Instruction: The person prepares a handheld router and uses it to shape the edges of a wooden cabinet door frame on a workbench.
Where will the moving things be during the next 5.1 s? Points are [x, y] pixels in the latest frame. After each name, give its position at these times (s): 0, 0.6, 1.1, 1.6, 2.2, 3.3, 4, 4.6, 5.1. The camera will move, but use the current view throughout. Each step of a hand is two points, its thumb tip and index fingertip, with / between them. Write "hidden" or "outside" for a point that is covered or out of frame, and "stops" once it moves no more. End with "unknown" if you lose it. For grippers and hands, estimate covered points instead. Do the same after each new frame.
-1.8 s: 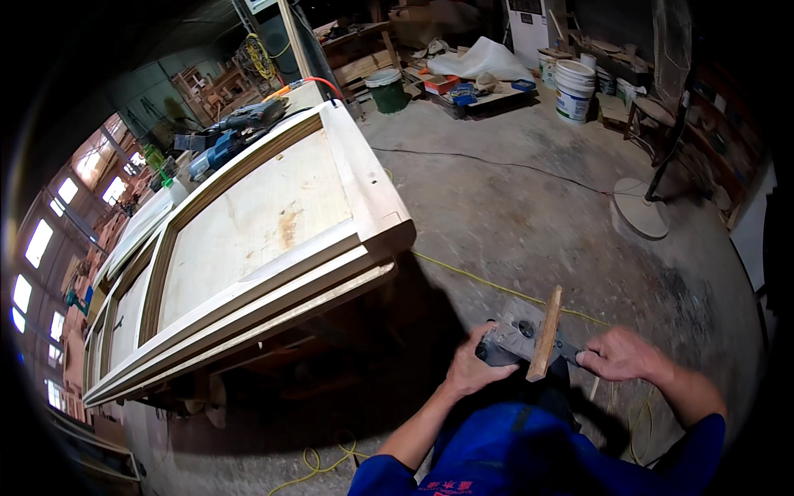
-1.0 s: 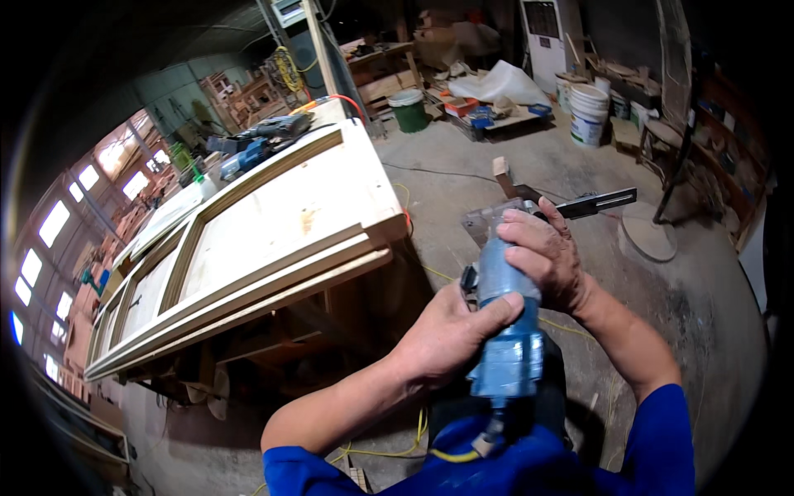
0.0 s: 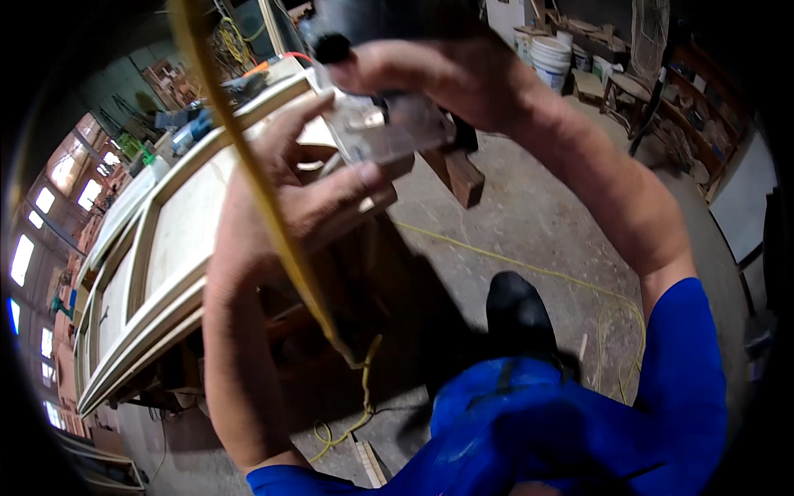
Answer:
blue trim router with edge guide: [385, 50] [402, 117] [390, 123] [367, 84] [389, 146] [389, 38] [386, 55] [404, 59] [389, 62]
left hand: [375, 170]/[332, 106] [371, 162]/[328, 110] outside [348, 10]/[361, 2] [389, 14]/[403, 4] [419, 234]/[360, 142] [403, 226]/[378, 158] [412, 221]/[380, 166] [405, 230]/[381, 173]
right hand: [355, 84]/[355, 77] [334, 111]/[325, 80] [360, 104]/[357, 78] [403, 152]/[382, 64] [377, 151]/[378, 92] [419, 180]/[390, 86] [457, 158]/[403, 97] [459, 152]/[405, 87] [492, 96]/[453, 63]

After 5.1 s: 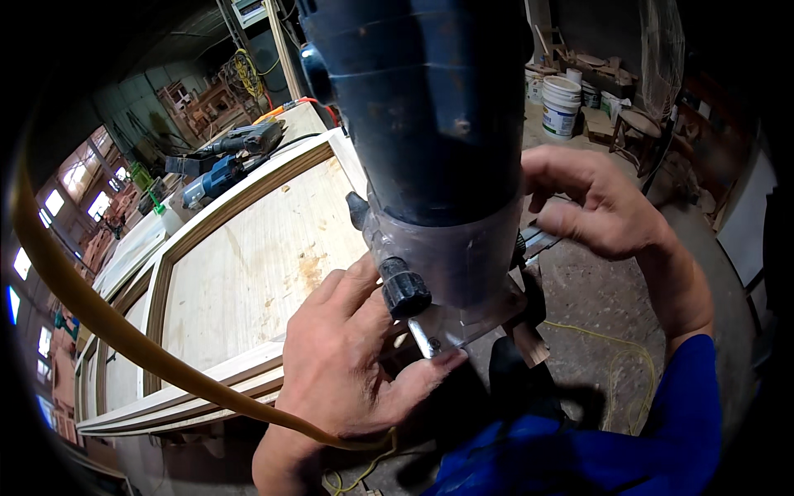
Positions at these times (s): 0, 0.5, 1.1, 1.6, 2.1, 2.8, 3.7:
blue trim router with edge guide: [434, 167] [364, 154] [339, 183] [338, 182] [328, 187] [345, 199] [354, 185]
left hand: [448, 360]/[422, 295] [448, 350]/[420, 302] [426, 356]/[394, 289] [419, 351]/[366, 286] [409, 356]/[353, 290] [426, 353]/[377, 289] [445, 356]/[387, 287]
right hand: [542, 216]/[502, 170] [560, 243]/[545, 229] [526, 244]/[522, 233] [552, 227]/[521, 215] [506, 272]/[492, 214] [500, 277]/[487, 210] [508, 273]/[491, 205]

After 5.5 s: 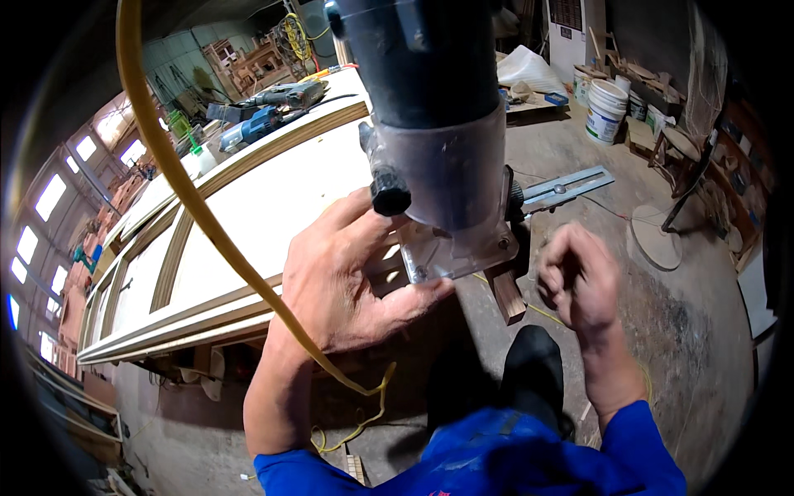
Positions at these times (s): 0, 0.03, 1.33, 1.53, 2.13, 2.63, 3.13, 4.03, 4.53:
blue trim router with edge guide: [434, 124] [431, 125] [515, 107] [535, 110] [524, 120] [532, 125] [475, 122] [460, 112] [602, 175]
left hand: [440, 288]/[414, 235] [438, 288]/[411, 236] [443, 290]/[417, 223] [445, 291]/[420, 218] [458, 316]/[432, 225] [457, 317]/[431, 221] [426, 283]/[404, 207] [433, 284]/[412, 222] unknown
right hand: [579, 224]/[554, 257] [589, 229]/[564, 257] [489, 265]/[488, 211] [503, 267]/[504, 225] [465, 265]/[489, 157] [478, 279]/[485, 156] [433, 242]/[446, 191] [412, 243]/[426, 173] [568, 325]/[519, 224]

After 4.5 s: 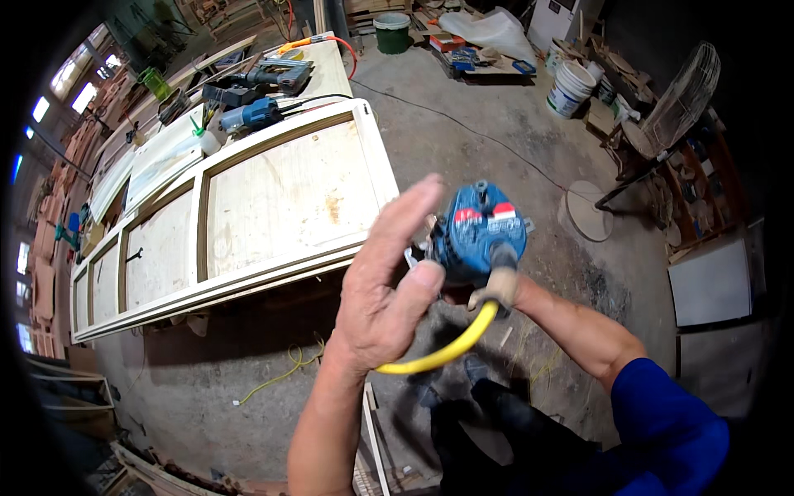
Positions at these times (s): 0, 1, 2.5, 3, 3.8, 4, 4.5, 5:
blue trim router with edge guide: [478, 236] [532, 378] [293, 201] [291, 177] [280, 205] [277, 203] [285, 210] [293, 198]
left hand: [438, 269]/[428, 191] [554, 361]/[550, 365] [299, 237]/[279, 234] [312, 199]/[283, 179] [324, 178]/[313, 168] [322, 179]/[312, 168] [328, 172]/[315, 163] [338, 295]/[354, 307]
right hand: [445, 292]/[437, 248] [506, 359]/[492, 325] [300, 194]/[295, 191] [331, 133]/[345, 145] [320, 162]/[326, 168] [312, 154]/[319, 164] [318, 150]/[328, 166] [354, 259]/[368, 260]

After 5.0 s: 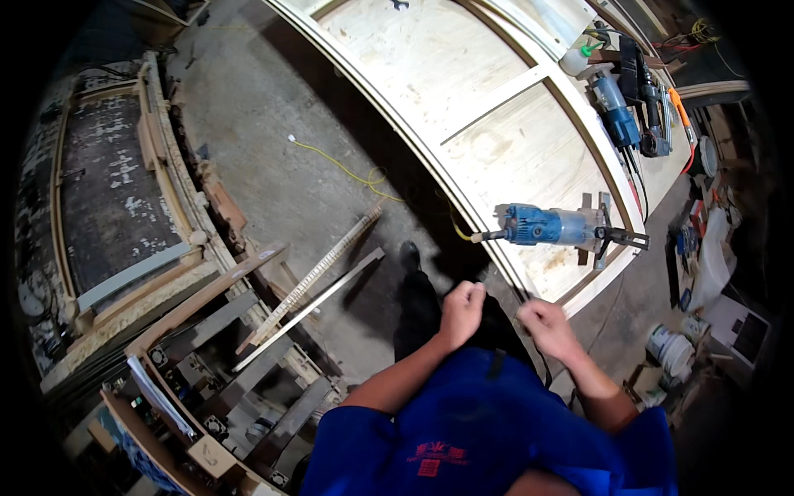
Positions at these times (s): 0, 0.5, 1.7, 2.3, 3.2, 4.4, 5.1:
yellow power cord with white plug: [378, 190] [415, 215] [246, 58] [195, 56] [228, 49] [295, 64] [284, 59]
left hand: [487, 287]/[481, 300] [428, 237]/[448, 251] [238, 49]/[238, 57] [166, 48]/[167, 51] [205, 48]/[209, 51] [292, 69]/[295, 69] [323, 40]/[325, 40]
right hand: [523, 307]/[523, 312] [458, 233]/[446, 237] [269, 88]/[281, 71] [309, 85]/[318, 94] [213, 32]/[217, 44] [306, 40]/[305, 43] [294, 40]/[295, 44]

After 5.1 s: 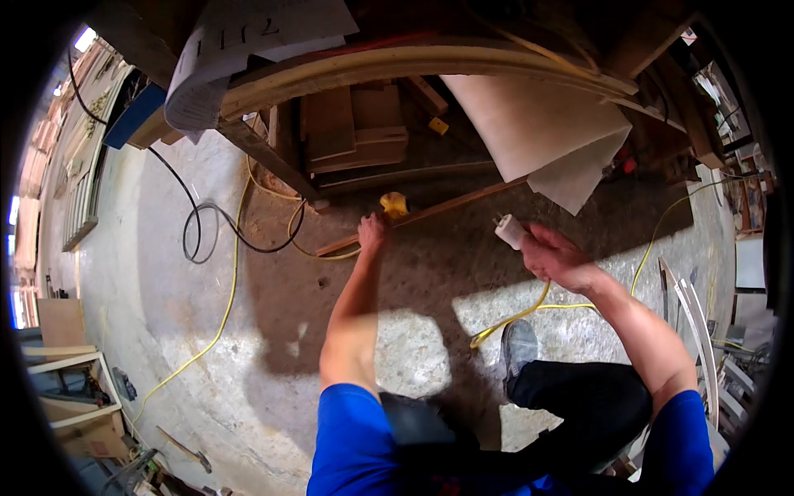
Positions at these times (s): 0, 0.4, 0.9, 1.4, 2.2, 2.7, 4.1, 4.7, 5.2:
yellow power cord with white plug: [540, 300] [488, 296] [493, 301] [489, 311] [578, 320] [699, 262] stops
yellow extension socket: [393, 205] [419, 249] [402, 277] [396, 271] [300, 295] [331, 325] hidden hidden hidden
bunch of curved wooden strips: [690, 322] [690, 322] [690, 322] [690, 322] [690, 322] [690, 322] [700, 384] [695, 384] [719, 369]
left hand: [388, 218]/[382, 217] [397, 247]/[412, 224] [409, 284]/[397, 244] [393, 277]/[386, 247] [297, 296]/[296, 292] [395, 441]/[389, 456] [711, 351]/[704, 352] [715, 332]/[711, 338] [719, 312]/[715, 313]
right hand: [519, 242]/[518, 249] [466, 248]/[472, 237] [443, 263]/[464, 278] [436, 275]/[450, 278] [378, 299]/[389, 299] [628, 427]/[619, 429] [706, 406]/[705, 404] [704, 399]/[703, 399] [727, 389]/[723, 390]

